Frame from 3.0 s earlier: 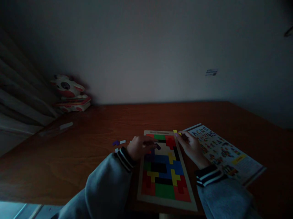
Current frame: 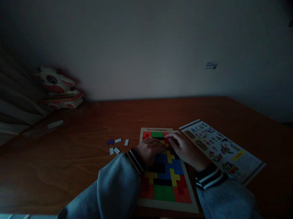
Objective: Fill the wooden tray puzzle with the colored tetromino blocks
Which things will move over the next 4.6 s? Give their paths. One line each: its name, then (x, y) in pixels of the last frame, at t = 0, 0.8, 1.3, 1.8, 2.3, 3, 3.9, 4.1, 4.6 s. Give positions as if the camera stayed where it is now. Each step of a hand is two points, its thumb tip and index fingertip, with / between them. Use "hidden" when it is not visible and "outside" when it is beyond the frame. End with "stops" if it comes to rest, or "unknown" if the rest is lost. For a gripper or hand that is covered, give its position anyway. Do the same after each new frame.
purple puzzle block: (110, 142) (110, 142) (112, 143) (137, 143) (159, 152) (161, 152) (160, 155) stops
left hand: (156, 153)/(167, 150) (109, 145)/(115, 140) (111, 144)/(115, 140) (135, 144)/(140, 139) (156, 150)/(161, 153) (153, 154)/(166, 152) (119, 157)/(113, 140) (126, 153)/(117, 136) (124, 145)/(128, 142)
right hand: (170, 138)/(166, 138) (172, 135)/(171, 134) (173, 135)/(171, 134) (173, 134)/(171, 134) (172, 134)/(170, 133) (172, 135)/(169, 134) (168, 141)/(165, 135) (167, 144)/(164, 138) (165, 147)/(161, 141)

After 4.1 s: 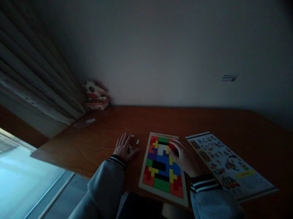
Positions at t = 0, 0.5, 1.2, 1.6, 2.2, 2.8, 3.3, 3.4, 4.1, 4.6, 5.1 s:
small white tile: (138, 142) (138, 142) (138, 142) (138, 142) (138, 142) (138, 142) (138, 142) (136, 144) (138, 146) (139, 148) hidden
left hand: (137, 150)/(131, 135) (135, 144)/(139, 142) (127, 152)/(129, 143) (125, 149)/(130, 146) (123, 148)/(127, 146) (122, 148)/(126, 144) (124, 148)/(126, 145) (125, 147)/(128, 144) (126, 150)/(129, 147) (126, 149)/(128, 147) (124, 147)/(126, 145)
right hand: (170, 149)/(169, 143) (168, 151)/(166, 145) (163, 149)/(162, 145) (136, 149)/(131, 145) (133, 149)/(132, 150) (135, 150)/(133, 148) (134, 149)/(130, 145) (133, 146)/(129, 143) (131, 146)/(128, 145) (133, 148)/(131, 145) (128, 156)/(127, 153)

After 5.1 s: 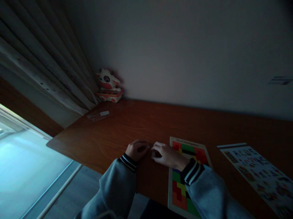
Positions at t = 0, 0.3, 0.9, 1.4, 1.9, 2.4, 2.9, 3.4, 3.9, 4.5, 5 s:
small white tile: hidden hidden hidden (192, 153) (195, 156) (190, 161) (190, 159) (190, 162) (191, 161) (192, 154) hidden
left hand: (148, 148)/(149, 146) (148, 148)/(149, 146) (149, 148)/(150, 146) (166, 155)/(167, 150) (190, 166)/(190, 160) (188, 166)/(188, 161) (185, 163)/(186, 158) (187, 167)/(190, 162) (188, 169)/(190, 162) (187, 160)/(187, 157) (187, 162)/(189, 158)
right hand: (153, 159)/(151, 155) (153, 159)/(151, 155) (155, 159)/(152, 156) (196, 157)/(191, 152) (200, 160)/(196, 155) (195, 165)/(190, 159) (195, 163)/(191, 157) (196, 166)/(191, 160) (196, 164)/(192, 158) (198, 158)/(194, 154) (194, 159)/(187, 155)

